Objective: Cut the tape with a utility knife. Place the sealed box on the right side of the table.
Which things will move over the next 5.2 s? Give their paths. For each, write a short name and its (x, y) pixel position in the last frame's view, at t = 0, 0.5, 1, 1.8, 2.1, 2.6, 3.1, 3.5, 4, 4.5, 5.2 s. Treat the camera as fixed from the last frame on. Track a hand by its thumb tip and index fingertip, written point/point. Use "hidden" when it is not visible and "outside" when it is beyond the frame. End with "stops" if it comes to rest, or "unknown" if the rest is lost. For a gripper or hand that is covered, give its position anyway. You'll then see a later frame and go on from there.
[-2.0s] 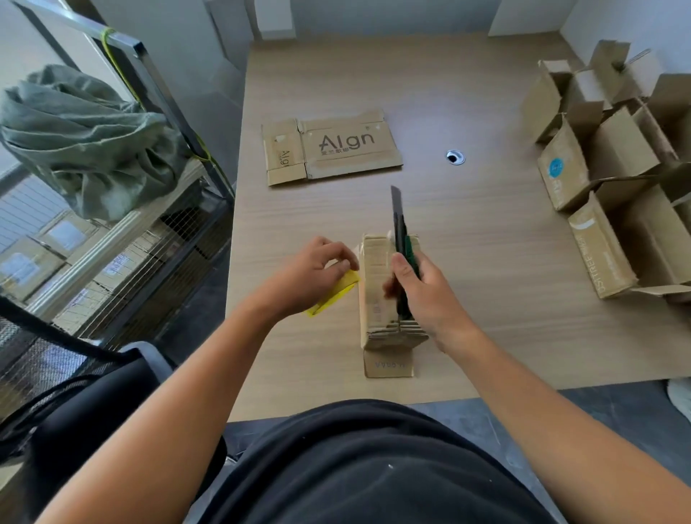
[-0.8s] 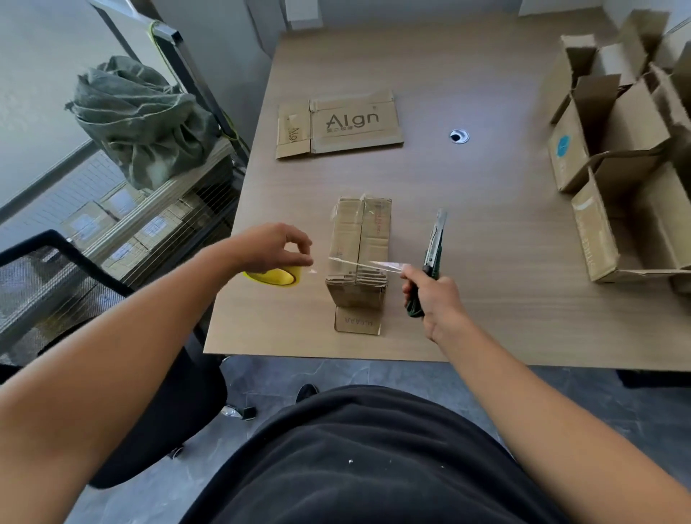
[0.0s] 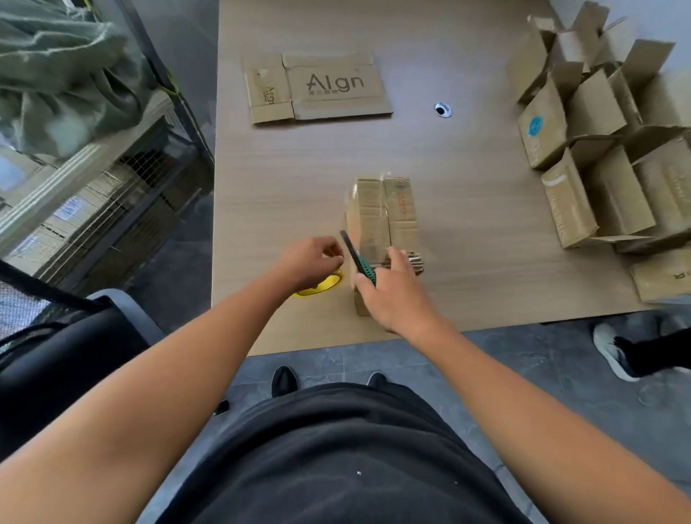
yellow tape roll: (316, 281) hidden hidden (224, 308) stops
green utility knife: (365, 269) (364, 287) (357, 290) (292, 289) (298, 291) stops
small cardboard box with white shipping label: (383, 236) (376, 233) (365, 228) (361, 229) (361, 229) (367, 228) (373, 225) (370, 226) (372, 224) (404, 213) (399, 224)
left hand: (341, 256)/(339, 258) (335, 257)/(331, 258) (279, 252)/(276, 258) (258, 309)/(259, 297) (267, 304)/(250, 276) (354, 192)/(350, 169) (360, 175)/(363, 175) (323, 166)/(318, 171) (350, 223)/(350, 226) (357, 205)/(347, 175) (363, 193)/(369, 197)
right hand: (361, 272)/(374, 277) (358, 279)/(377, 276) (346, 287)/(364, 292) (295, 309)/(308, 286) (289, 301)/(298, 274) (379, 198)/(383, 173) (378, 186)/(370, 168) (408, 179)/(396, 176) (402, 216)/(381, 213) (451, 217)/(449, 215) (448, 219)/(432, 230)

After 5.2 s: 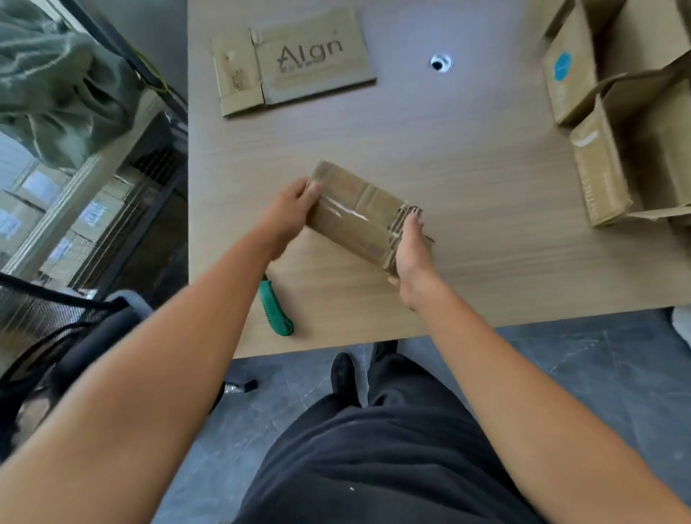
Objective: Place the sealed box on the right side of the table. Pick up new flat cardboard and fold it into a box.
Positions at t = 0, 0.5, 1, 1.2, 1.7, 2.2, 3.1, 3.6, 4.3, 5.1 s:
small cardboard box with white shipping label: (365, 216) (364, 208) (363, 239) (370, 236) (384, 231) (484, 59) outside stops
cardboard box printed Algn: (294, 59) (294, 59) (294, 59) (294, 59) (294, 59) (294, 59) (294, 59) (293, 61) (342, 149) (399, 196)
left hand: (316, 187)/(324, 190) (314, 220)/(310, 204) (348, 223)/(302, 208) (329, 230)/(339, 225) (352, 236)/(344, 236) (459, 56)/(455, 57) (330, 28)/(303, 32) (256, 78)/(228, 85) (279, 167)/(255, 155) (348, 203)/(315, 176)
right hand: (416, 210)/(410, 219) (429, 212)/(445, 200) (400, 260)/(422, 253) (394, 268)/(417, 229) (424, 231)/(438, 237) (581, 65)/(598, 44) (408, 11)/outside (326, 82)/(342, 63) (418, 119)/(443, 122) (485, 189)/(481, 147)

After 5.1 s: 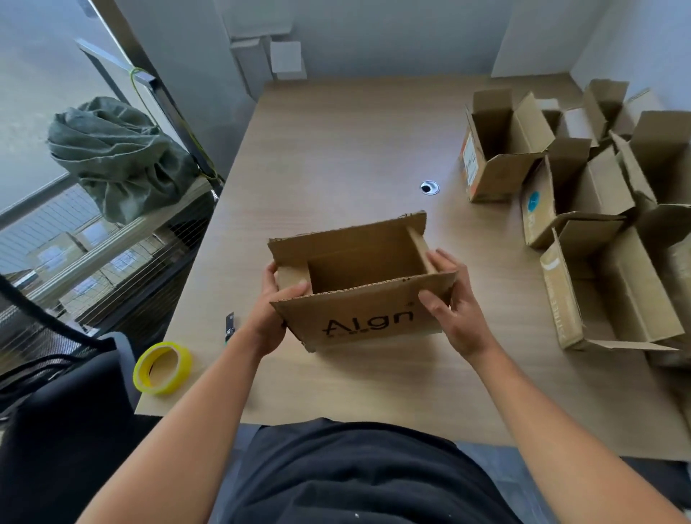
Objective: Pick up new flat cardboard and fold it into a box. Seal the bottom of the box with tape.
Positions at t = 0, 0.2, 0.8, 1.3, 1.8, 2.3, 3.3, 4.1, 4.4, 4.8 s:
yellow tape roll: (162, 368) (162, 368) (162, 368) (162, 368) (162, 368) (162, 368) (251, 299) (260, 242) (223, 223) (250, 276)
cardboard box printed Algn: (360, 286) (367, 292) (369, 324) (382, 335) (365, 320) (335, 325) (271, 326) (278, 306) (278, 306) (291, 313)
left hand: (308, 283)/(288, 257) (314, 290)/(295, 251) (309, 303)/(307, 295) (327, 319)/(329, 324) (344, 307)/(313, 280) (315, 285)/(311, 261) (238, 327)/(252, 301) (251, 256)/(240, 245) (233, 239)/(210, 230) (274, 279)/(250, 271)
right hand: (420, 289)/(425, 255) (421, 299)/(430, 266) (430, 299)/(435, 272) (444, 318)/(454, 291) (409, 330)/(430, 315) (320, 347)/(345, 311) (263, 332)/(289, 291) (281, 233)/(283, 238) (347, 230)/(345, 233) (339, 249)/(346, 250)

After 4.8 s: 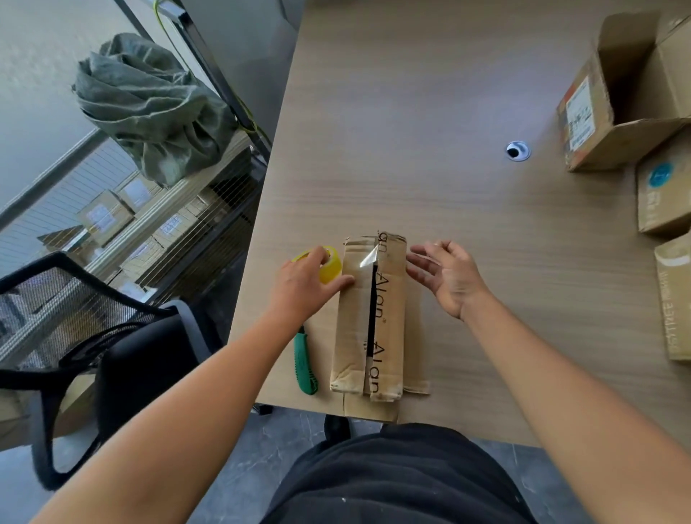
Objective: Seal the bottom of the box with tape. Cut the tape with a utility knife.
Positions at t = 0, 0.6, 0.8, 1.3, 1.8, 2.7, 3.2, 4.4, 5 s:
yellow tape roll: (318, 266) (316, 257) (316, 257) (316, 248) (317, 258) (332, 267) (336, 262) (322, 271) (312, 276)
green utility knife: (301, 351) (301, 351) (301, 351) (301, 351) (301, 351) (301, 351) (300, 338) (351, 289) (348, 290)
cardboard box printed Algn: (373, 319) (380, 319) (383, 318) (381, 320) (379, 318) (390, 318) stops
left hand: (351, 278)/(323, 267) (360, 279)/(329, 264) (361, 279)/(329, 263) (340, 258)/(322, 240) (339, 251)/(326, 247) (356, 250)/(361, 239) (358, 248)/(361, 237) (342, 260)/(346, 257) (319, 258)/(326, 251)
right hand: (424, 245)/(434, 249) (413, 250)/(415, 249) (400, 232)/(406, 216) (371, 243)/(383, 241) (366, 251)/(373, 231) (348, 278)/(369, 242) (298, 362)/(315, 345) (346, 286)/(368, 301) (343, 287)/(361, 304)

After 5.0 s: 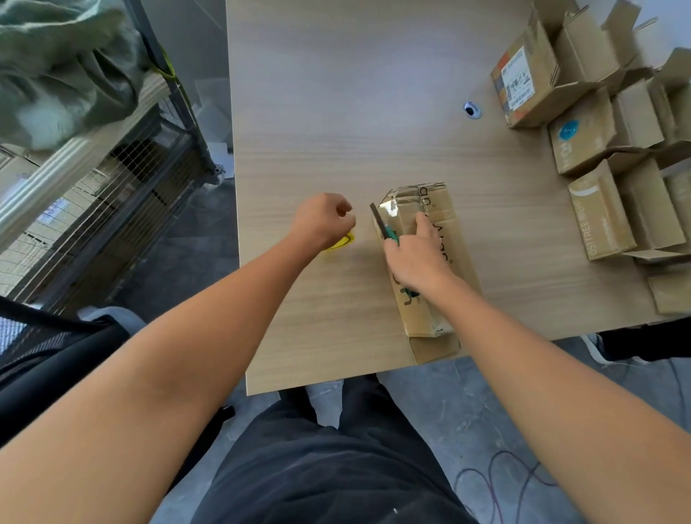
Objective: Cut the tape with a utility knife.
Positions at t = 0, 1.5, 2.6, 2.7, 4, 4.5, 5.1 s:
yellow tape roll: (336, 238) (479, 370) (535, 359) (535, 362) (512, 338) (447, 253) (396, 138)
green utility knife: (392, 242) (512, 328) (580, 335) (570, 333) (569, 303) (589, 294) (573, 358)
left hand: (348, 216)/(348, 209) (471, 376)/(491, 350) (527, 364)/(544, 350) (525, 368)/(544, 355) (514, 347)/(516, 321) (486, 252)/(478, 242) (423, 170)/(423, 170)
right hand: (391, 239)/(399, 256) (482, 344)/(479, 340) (544, 344)/(541, 337) (537, 343)/(535, 341) (527, 320)/(541, 315) (542, 284)/(548, 285) (537, 328)/(539, 337)

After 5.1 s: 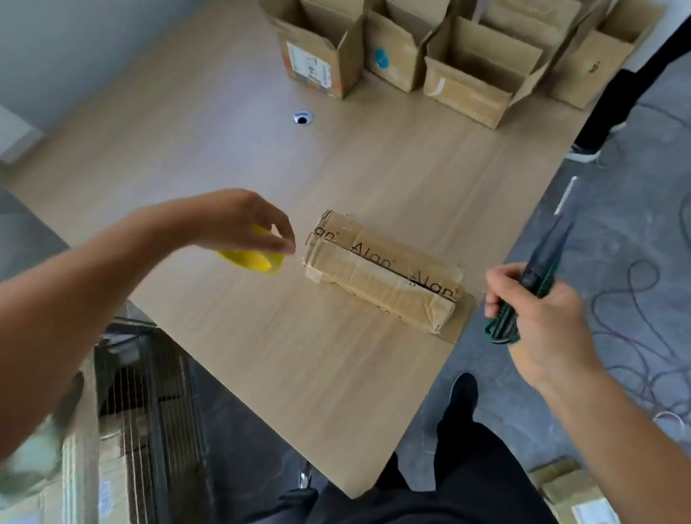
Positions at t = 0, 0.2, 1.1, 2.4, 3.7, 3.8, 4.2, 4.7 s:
yellow tape roll: (250, 251) (263, 223) (285, 246) (339, 309) (352, 318) (349, 325) (353, 329) (333, 301)
green utility knife: (534, 276) (500, 299) (490, 270) (503, 213) (410, 281) (411, 280) (410, 296) (410, 297)
cardboard box printed Algn: (383, 272) (383, 272) (383, 272) (419, 249) (420, 238) stops
left hand: (294, 249)/(295, 246) (305, 229)/(304, 228) (327, 243)/(314, 242) (370, 272)/(351, 288) (365, 297)/(358, 289) (366, 297)/(364, 294) (362, 292)/(363, 296) (343, 285)/(347, 288)
right hand: (490, 272)/(497, 278) (461, 294)/(473, 300) (467, 280)/(468, 285) (477, 204)/(489, 216) (395, 285)/(424, 306) (395, 284)/(425, 306) (393, 298)/(428, 313) (390, 302)/(421, 319)

